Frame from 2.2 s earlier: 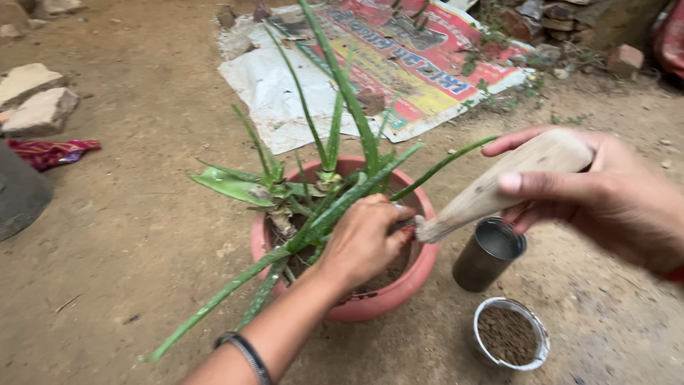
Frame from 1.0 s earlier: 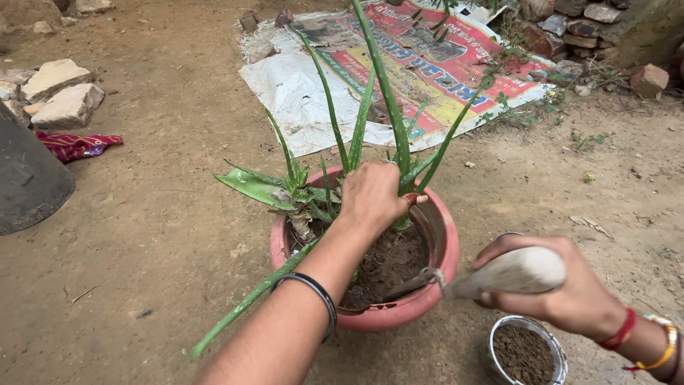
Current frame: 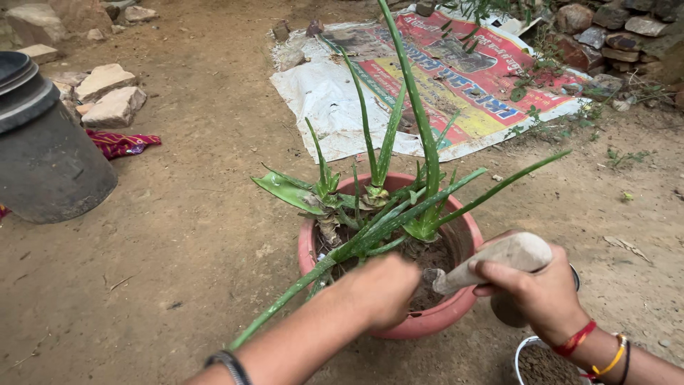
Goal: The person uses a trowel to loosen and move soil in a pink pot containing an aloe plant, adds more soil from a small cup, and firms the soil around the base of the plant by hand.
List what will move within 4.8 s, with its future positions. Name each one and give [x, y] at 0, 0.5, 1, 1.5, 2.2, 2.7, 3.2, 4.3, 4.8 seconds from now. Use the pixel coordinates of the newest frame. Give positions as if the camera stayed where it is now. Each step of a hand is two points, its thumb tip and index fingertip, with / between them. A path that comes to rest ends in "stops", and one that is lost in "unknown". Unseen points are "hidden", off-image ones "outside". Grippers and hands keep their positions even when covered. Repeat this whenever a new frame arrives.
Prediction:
wooden-handled trowel: [449, 280] [463, 278] [456, 278] [460, 280] [455, 289] [445, 284] [419, 287] [410, 291] [425, 293]
left hand: [392, 298]/[394, 294] [356, 295]/[358, 285] [337, 297]/[339, 291] [339, 304]/[339, 298] [348, 295]/[346, 286] [338, 303]/[339, 288] [326, 299]/[313, 282] [322, 276]/[344, 265] [324, 257]/[352, 254]
right hand: [483, 262]/[479, 256] [510, 240]/[506, 245] [504, 243]/[498, 253] [509, 251]/[503, 257] [465, 304]/[471, 285] [456, 298]/[468, 276] [446, 284]/[440, 261] [417, 304]/[424, 283] [438, 302]/[453, 310]

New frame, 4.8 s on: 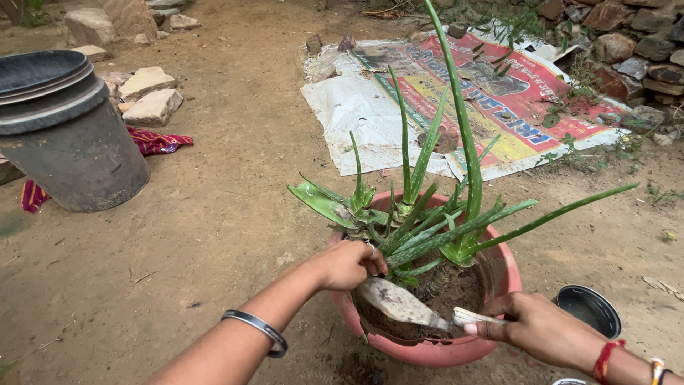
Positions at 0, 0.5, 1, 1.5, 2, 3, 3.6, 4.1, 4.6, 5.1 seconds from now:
wooden-handled trowel: [457, 319] [452, 316] [455, 312] [457, 319] [459, 335] [458, 314] [467, 313] [469, 311] [468, 313] [462, 316]
short broken aloe leaf: [361, 312] [361, 312] [361, 312] [361, 312] [361, 312] [361, 312] [361, 312] [361, 312] [354, 249] [330, 361]
left hand: [354, 272]/[382, 271] [340, 305]/[336, 308] [363, 322]/[337, 310] [336, 261]/[339, 263] [327, 272]/[341, 274] [349, 260]/[360, 262] [344, 282]/[344, 276] [347, 281]/[349, 272] [343, 257]/[343, 256] [303, 352]/[301, 354]
right hand: [473, 330]/[486, 339] [465, 313]/[472, 342] [469, 309]/[474, 339] [474, 320]/[471, 346] [475, 340]/[465, 349] [475, 323]/[474, 332] [484, 318]/[491, 343] [487, 321]/[488, 342] [488, 325]/[484, 341] [478, 324]/[484, 348]

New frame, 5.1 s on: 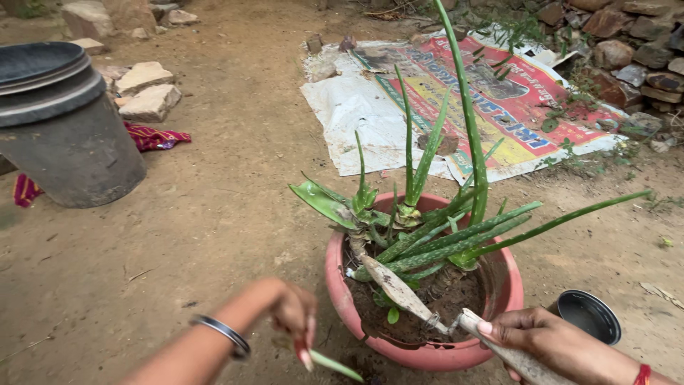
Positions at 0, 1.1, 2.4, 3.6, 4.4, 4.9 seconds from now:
wooden-handled trowel: [466, 321] [507, 334] [464, 314] [475, 326] [481, 323] [459, 324]
small round-leaved plant: [388, 305] [388, 305] [412, 292] [408, 284] [414, 284] [402, 288]
left hand: [305, 355]/[302, 357] [381, 300]/[399, 281] [383, 289]/[387, 289] [376, 291]/[384, 295] [378, 291]/[375, 291] [371, 286]/[377, 275]
right hand: [483, 329]/[488, 354] [545, 351]/[555, 354] [486, 314]/[491, 316] [488, 336]/[494, 329] [495, 334]/[519, 337] [475, 335]/[475, 331]

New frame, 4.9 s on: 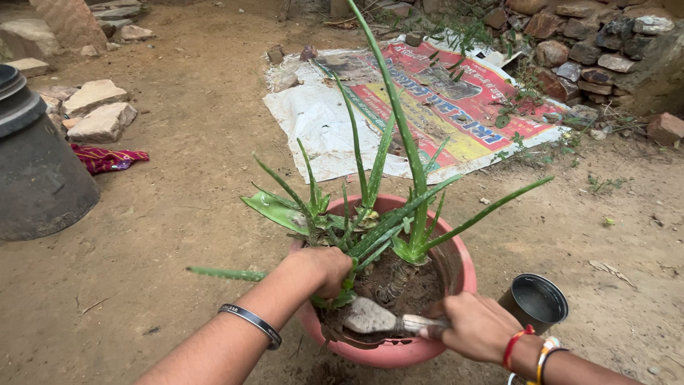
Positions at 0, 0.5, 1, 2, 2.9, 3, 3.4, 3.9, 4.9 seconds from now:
wooden-handled trowel: [415, 323] [450, 316] [460, 308] [443, 321] outside outside outside outside [531, 299]
small round-leaved plant: [340, 294] [349, 286] [339, 299] [345, 310] outside outside outside outside hidden
left hand: [327, 293]/[334, 282] [332, 292]/[337, 286] [336, 307]/[331, 298] [325, 317]/[328, 309] outside outside outside/[271, 371] outside [363, 317]/[364, 304]
right hand: [428, 333]/[431, 328] [460, 327]/[453, 312] [475, 319]/[471, 310] [458, 326]/[454, 317] outside outside/[440, 383] outside outside [563, 323]/[564, 314]

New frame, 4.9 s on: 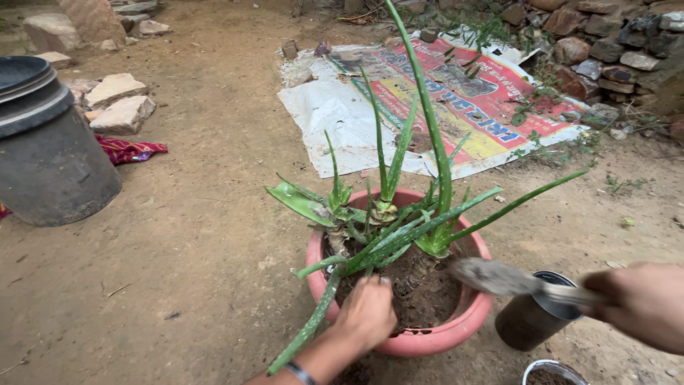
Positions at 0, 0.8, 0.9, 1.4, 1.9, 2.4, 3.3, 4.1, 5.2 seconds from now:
wooden-handled trowel: [550, 292] [480, 273] [481, 274] [481, 272] [480, 268] [473, 263] [458, 258] [477, 258] [457, 266]
left hand: [384, 306]/[384, 293] [387, 277]/[386, 267] [387, 279]/[386, 272] [366, 347]/[371, 323] [357, 383]/[353, 377] [398, 293]/[392, 288] [387, 284]/[384, 261] [389, 285]/[391, 247] [393, 280]/[384, 262]
right hand: [583, 315]/[583, 306] [506, 282]/[510, 278] [507, 283]/[513, 280] [504, 281]/[512, 279] [501, 274]/[509, 273] [485, 263]/[488, 264] [468, 255]/[478, 261] [490, 258]/[481, 263] [465, 267]/[475, 268]

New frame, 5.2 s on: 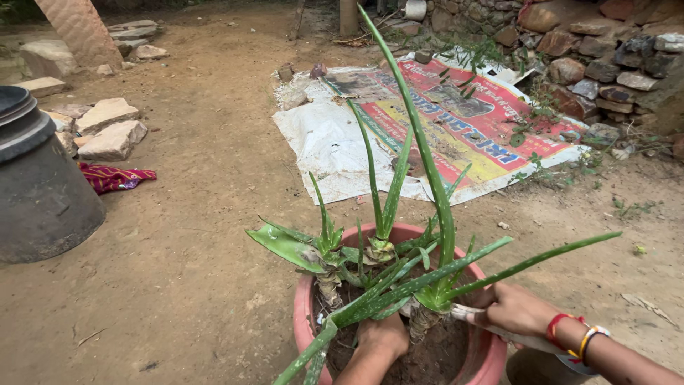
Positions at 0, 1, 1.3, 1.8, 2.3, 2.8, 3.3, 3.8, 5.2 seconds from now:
wooden-handled trowel: [464, 312] [506, 313] [537, 329] [517, 319] [486, 324] [494, 329] [502, 322] [499, 332] [489, 344]
left hand: [393, 326]/[383, 304] [410, 356]/[395, 322] [413, 382]/[399, 335] [387, 339]/[378, 323] [391, 321]/[382, 316] [399, 303]/[389, 308] [390, 323]/[385, 316] [399, 340]/[395, 335] outside
right hand: [473, 315]/[484, 315] [523, 321]/[524, 322] [554, 335]/[559, 344] [550, 340]/[547, 328] [499, 329]/[502, 319] [506, 339]/[502, 331] [518, 332]/[517, 329] [516, 338]/[512, 350] [505, 350]/[504, 357]

